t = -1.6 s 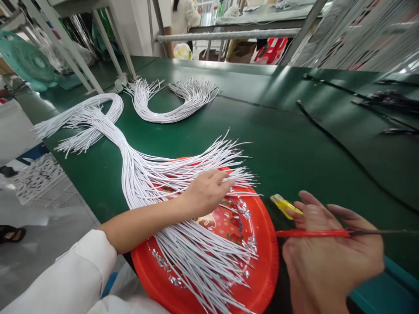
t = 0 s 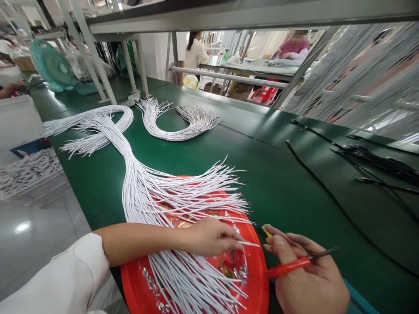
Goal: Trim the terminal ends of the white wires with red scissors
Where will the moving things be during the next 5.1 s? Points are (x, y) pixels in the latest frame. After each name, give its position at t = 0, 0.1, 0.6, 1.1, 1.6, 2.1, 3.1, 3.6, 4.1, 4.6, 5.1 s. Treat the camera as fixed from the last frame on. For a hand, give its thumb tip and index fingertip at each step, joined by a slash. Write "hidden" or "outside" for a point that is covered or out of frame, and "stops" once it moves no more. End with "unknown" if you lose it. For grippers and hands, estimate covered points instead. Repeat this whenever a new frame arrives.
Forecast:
red-handled scissors: (302, 261) (302, 261) (278, 256) (260, 252) (238, 253) (238, 254) (255, 253) (255, 254) (257, 255) (256, 248) (252, 249)
single white wire: (236, 241) (234, 229) (235, 234) (233, 226) (232, 227) (232, 229) (231, 229) (232, 231) (233, 235) (230, 229) (230, 229)
left hand: (241, 247)/(243, 248) (239, 233)/(241, 238) (240, 237)/(244, 229) (236, 229)/(237, 232) (238, 231)/(238, 233) (240, 235)/(238, 233) (234, 231)/(232, 232) (236, 234)/(235, 235) (238, 240)/(235, 246) (231, 231)/(234, 233) (231, 231)/(230, 240)
right hand: (274, 232)/(286, 237) (272, 233)/(283, 237) (256, 231)/(266, 232) (240, 232)/(248, 232) (228, 241)/(226, 236) (229, 244)/(227, 243) (239, 231)/(248, 231) (241, 232)/(249, 236) (238, 235)/(244, 233) (237, 228)/(248, 228) (238, 231)/(243, 230)

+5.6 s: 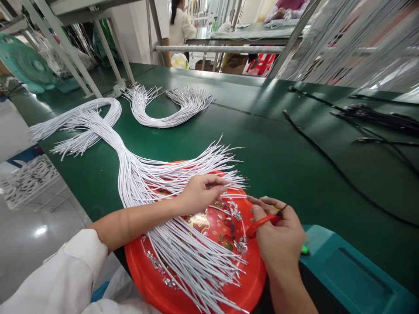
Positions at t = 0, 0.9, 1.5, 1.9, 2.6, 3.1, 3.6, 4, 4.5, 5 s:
red-handled scissors: (269, 219) (321, 230) (321, 231) (335, 239) (286, 244) (275, 258) (279, 242) (272, 241) (259, 244) (238, 243)
single white wire: hidden hidden hidden (246, 249) (242, 229) (234, 235) (240, 219) (238, 220) (233, 212) (233, 218)
left hand: (227, 189)/(231, 187) (200, 233)/(194, 227) (192, 227)/(192, 230) (235, 242)/(233, 242) (233, 227)/(236, 231) (228, 215)/(236, 213) (237, 220)/(244, 222) (240, 224)/(238, 224) (233, 215)/(237, 221) (234, 219)/(240, 226)
right hand: (253, 202)/(262, 201) (291, 204)/(308, 206) (290, 205)/(307, 207) (297, 209)/(321, 210) (256, 223)/(264, 218) (257, 248)/(251, 237) (252, 218)/(264, 218) (248, 219)/(261, 219) (235, 223)/(244, 223) (222, 227)/(223, 224)

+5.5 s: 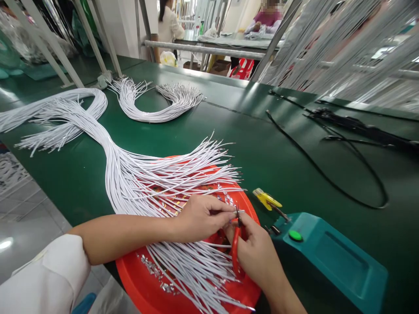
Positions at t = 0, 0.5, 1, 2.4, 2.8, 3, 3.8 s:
red-handled scissors: (237, 234) (237, 234) (254, 236) (257, 232) (253, 231) (251, 231) (255, 226)
single white wire: (231, 212) (230, 208) (229, 214) (232, 216) (226, 213) (227, 212) (224, 203)
left hand: (232, 215)/(238, 218) (233, 212)/(237, 214) (229, 215)/(234, 219) (236, 219)/(234, 220) (229, 214)/(229, 216) (230, 214)/(230, 216) (228, 205)/(229, 206)
right hand: (224, 226)/(225, 228) (222, 224)/(222, 218) (237, 216)/(247, 213) (240, 213)/(250, 209) (234, 214)/(246, 209) (234, 215)/(242, 210) (244, 210)/(252, 205)

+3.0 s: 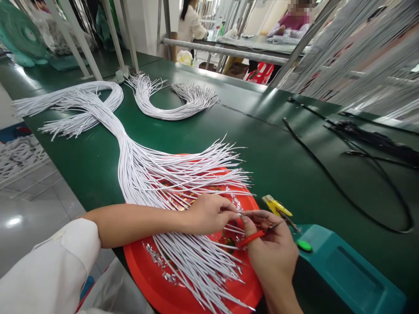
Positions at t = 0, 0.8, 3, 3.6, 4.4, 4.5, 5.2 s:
red-handled scissors: (259, 234) (262, 230) (282, 234) (283, 234) (277, 240) (276, 239) (248, 237)
single white wire: (234, 213) (233, 204) hidden hidden hidden hidden hidden
single white wire: hidden hidden (249, 205) (246, 213) (245, 217) (244, 217) (246, 210)
left hand: (238, 215)/(238, 217) (237, 206)/(237, 207) (251, 209)/(250, 209) (243, 215)/(247, 210) (244, 218)/(249, 220) (243, 218)/(249, 221) (248, 214)/(253, 215)
right hand: (242, 216)/(251, 213) (253, 213)/(262, 209) (269, 214)/(274, 210) (264, 212)/(273, 214) (258, 216)/(268, 218) (257, 216)/(266, 218) (233, 221)/(232, 215)

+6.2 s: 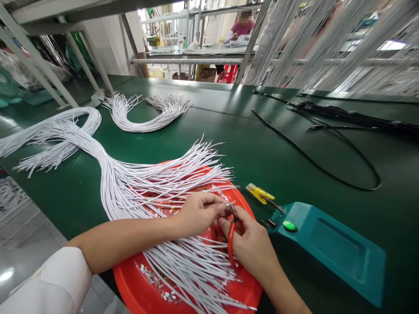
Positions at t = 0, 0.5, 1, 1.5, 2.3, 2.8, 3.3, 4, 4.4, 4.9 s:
red-handled scissors: (232, 230) (255, 228) (252, 230) (259, 230) (257, 230) (256, 227) (253, 230) (260, 225) (252, 225) (254, 221)
single white wire: (225, 205) (227, 209) (229, 210) (228, 210) (230, 212) (231, 216) (230, 212) stops
left hand: (227, 206)/(232, 212) (228, 211)/(233, 212) (230, 213)/(230, 217) (229, 211)/(231, 216) (234, 216)/(232, 218) (231, 215)/(231, 225) (232, 214)/(230, 222) (225, 211)/(229, 213) (228, 211)/(229, 215) (230, 210)/(230, 216)
right hand: (218, 218)/(220, 215) (235, 209)/(247, 208) (235, 211)/(244, 214) (236, 209)/(249, 210) (236, 210)/(249, 215) (240, 209)/(248, 210) (237, 211)/(243, 209) (237, 205)/(246, 206) (234, 209)/(242, 207) (239, 206)/(246, 204)

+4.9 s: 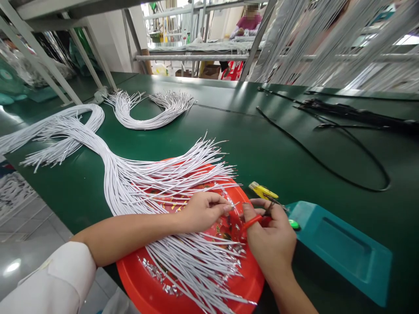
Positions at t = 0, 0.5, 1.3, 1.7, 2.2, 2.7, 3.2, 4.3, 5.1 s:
red-handled scissors: (257, 219) (255, 221) (279, 222) (271, 222) (257, 228) (256, 228) (254, 228) (234, 228) (233, 227)
single white wire: hidden hidden (234, 232) (229, 208) stops
left hand: (232, 207)/(232, 213) (229, 202)/(231, 204) (236, 245)/(227, 236) (229, 212)/(229, 220) (228, 211)/(230, 205) (229, 210)/(235, 211) (227, 209)/(233, 211) stops
right hand: (242, 204)/(249, 201) (238, 204)/(245, 199) (261, 200)/(271, 201) (252, 202)/(261, 202) (238, 206)/(249, 206) (237, 206)/(248, 206) (237, 206)/(246, 209) (220, 217)/(220, 211) (221, 217)/(221, 216)

